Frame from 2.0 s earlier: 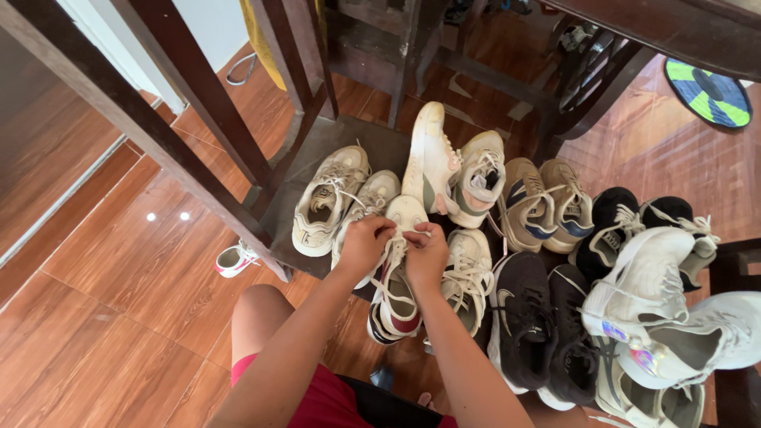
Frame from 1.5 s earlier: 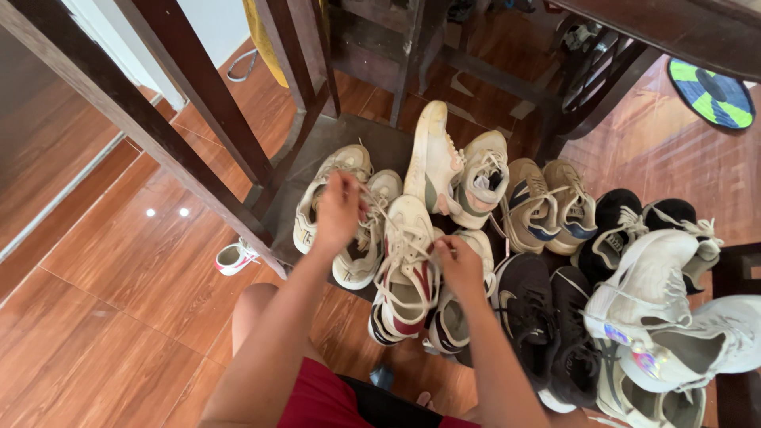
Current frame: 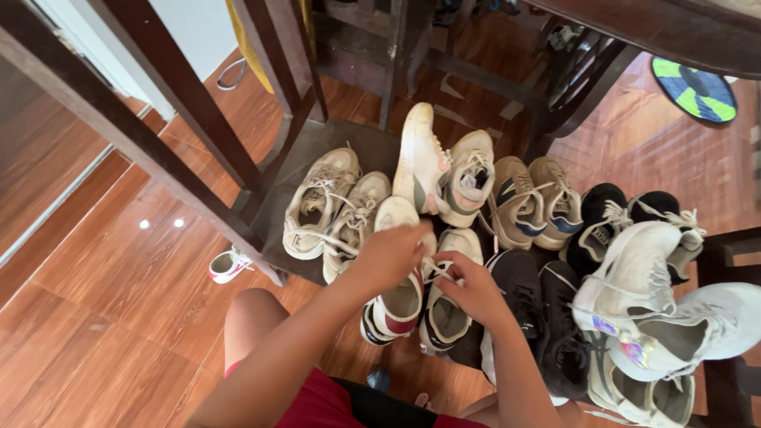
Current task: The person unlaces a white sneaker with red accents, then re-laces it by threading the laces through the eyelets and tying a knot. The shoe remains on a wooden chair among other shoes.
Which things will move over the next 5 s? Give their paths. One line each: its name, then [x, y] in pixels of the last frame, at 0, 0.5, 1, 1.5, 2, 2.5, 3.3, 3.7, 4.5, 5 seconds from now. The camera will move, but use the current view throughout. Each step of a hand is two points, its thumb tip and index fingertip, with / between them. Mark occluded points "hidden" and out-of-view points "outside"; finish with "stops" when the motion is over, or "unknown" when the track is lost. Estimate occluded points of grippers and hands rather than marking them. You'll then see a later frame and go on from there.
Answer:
white shoelace: [426, 258] [445, 245] [402, 252] [399, 243] [417, 238] [414, 247] [393, 244] [417, 243] stops
left hand: [424, 248]/[427, 233] [353, 221]/[353, 225] [381, 240]/[389, 219] [393, 249]/[400, 246] [419, 230]/[420, 227] [396, 236]/[397, 230] [384, 201]/[382, 195] [412, 233]/[410, 232] [408, 251]/[404, 249] [400, 257]/[408, 251]
right hand: [436, 281]/[434, 258] [564, 282]/[556, 274] [474, 286]/[446, 277] [431, 245]/[413, 230] [415, 246]/[424, 235] [423, 245]/[421, 235] [418, 253]/[430, 242] [427, 251]/[424, 245] [426, 251]/[422, 246] [421, 249]/[421, 242]

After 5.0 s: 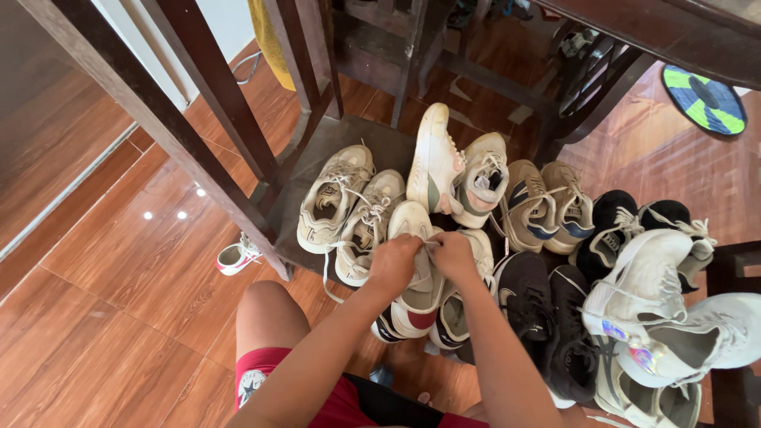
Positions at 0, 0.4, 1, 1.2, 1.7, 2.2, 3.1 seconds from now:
white shoelace: [426, 243] [426, 240] [428, 242] [428, 242] [427, 241] [425, 243] [507, 227]
left hand: [410, 252]/[418, 247] [419, 245]/[418, 244] [418, 245]/[420, 243] [419, 245]/[420, 243] [421, 245]/[420, 242] [418, 246]/[420, 242] [426, 278]/[410, 242]
right hand: [429, 246]/[429, 239] [433, 246]/[430, 243] [432, 247]/[430, 243] [433, 246]/[429, 244] [436, 245]/[430, 242] [440, 240]/[431, 240] [696, 194]/[688, 204]

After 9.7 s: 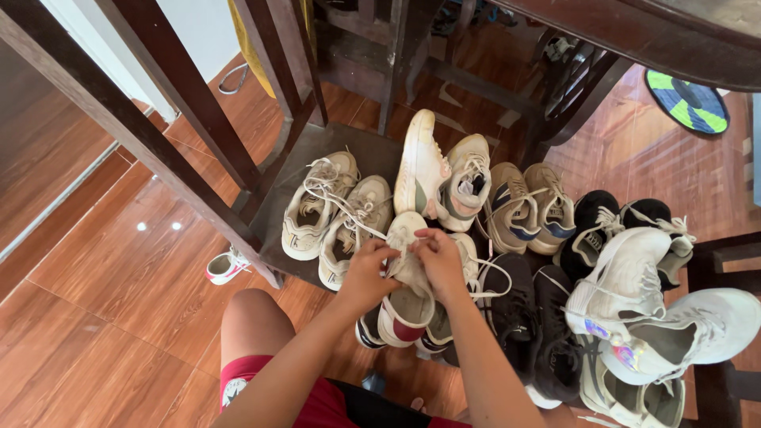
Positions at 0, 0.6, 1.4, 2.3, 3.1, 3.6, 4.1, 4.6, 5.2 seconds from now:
white shoelace: [401, 245] [395, 247] [397, 241] [324, 215] [330, 259] [370, 243] [371, 241] [405, 229] [405, 243]
left hand: [400, 281]/[397, 252] [386, 252]/[387, 249] [394, 242]/[392, 243] [68, 152]/[99, 154] [65, 223]/[79, 222] [329, 183]/[322, 174] [349, 163]/[351, 160] [418, 230]/[419, 223] [429, 201]/[439, 207]
right hand: [418, 245]/[418, 238] [404, 258]/[404, 251] [405, 255]/[415, 239] [441, 281]/[463, 260] [435, 278]/[453, 259] [425, 271]/[430, 258] [421, 258]/[423, 254] [427, 228]/[418, 231] [407, 255]/[411, 254]

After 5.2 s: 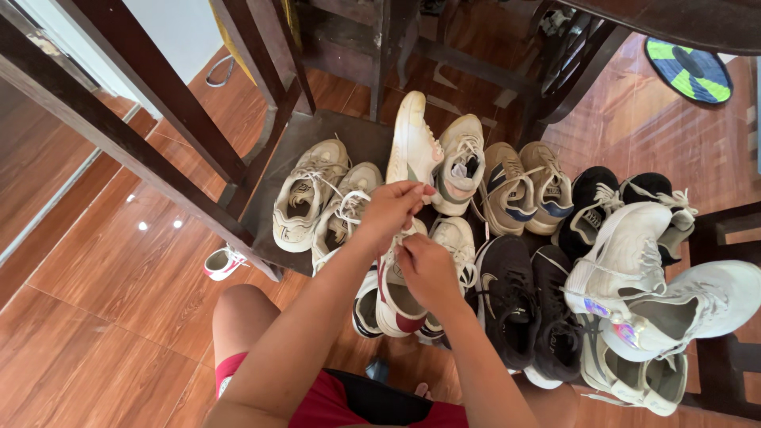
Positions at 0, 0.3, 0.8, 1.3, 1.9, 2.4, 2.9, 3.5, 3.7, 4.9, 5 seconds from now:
white shoelace: [398, 235] [375, 229] [414, 242] [416, 243] [420, 242] [477, 253] [502, 277] [391, 242] [418, 242] [392, 244] [390, 244]
left hand: [421, 191]/[431, 197] [420, 221]/[425, 221] [407, 242]/[406, 242] [411, 243]/[409, 244] [412, 263]/[407, 236] [384, 260]/[378, 244] [387, 256]/[381, 243] [382, 247]/[381, 244] [387, 252]/[384, 247] [384, 248]/[384, 247] [384, 245]/[386, 244]
right hand: [399, 247]/[404, 247] [417, 253]/[422, 236] [427, 248]/[419, 244] [430, 245]/[421, 243] [443, 242]/[440, 240] [645, 292]/[636, 289] outside/[755, 299] [405, 234]/[397, 227] [460, 210]/[455, 203] [397, 252]/[399, 248] [396, 253]/[400, 249]

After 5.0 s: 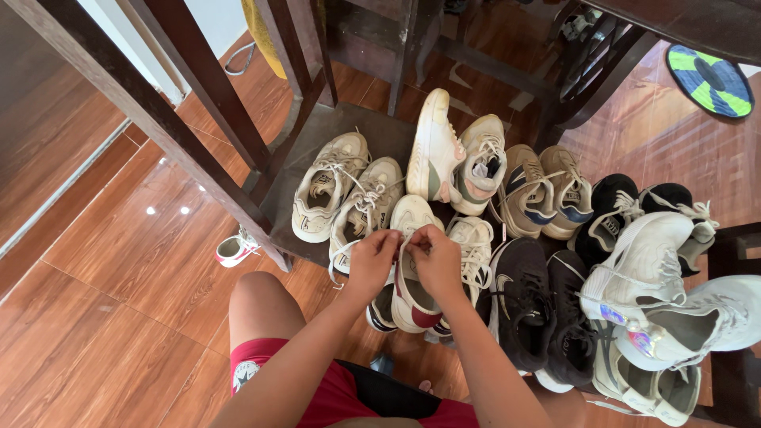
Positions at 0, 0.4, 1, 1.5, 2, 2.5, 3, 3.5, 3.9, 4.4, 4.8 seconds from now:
white shoelace: [404, 237] [408, 235] [347, 230] [360, 243] [403, 231] [397, 201] [418, 223] [446, 207] [405, 209] [437, 232] [436, 241]
left hand: [398, 237]/[400, 236] [400, 229]/[397, 227] [167, 205]/[189, 209] [172, 216]/[193, 208] [381, 228]/[389, 217] [343, 92]/[356, 121] [440, 150]/[455, 133] [430, 189]/[440, 176] [460, 218]/[462, 212] [438, 226]/[434, 225] [427, 244]/[424, 245]
right hand: [410, 246]/[414, 242] [417, 252]/[427, 230] [443, 260]/[475, 231] [436, 258]/[449, 240] [443, 259]/[445, 251] [438, 262]/[440, 249] [443, 249]/[454, 236] [455, 222]/[443, 225] [450, 237]/[442, 220] [434, 245]/[446, 231] [448, 244]/[442, 243]

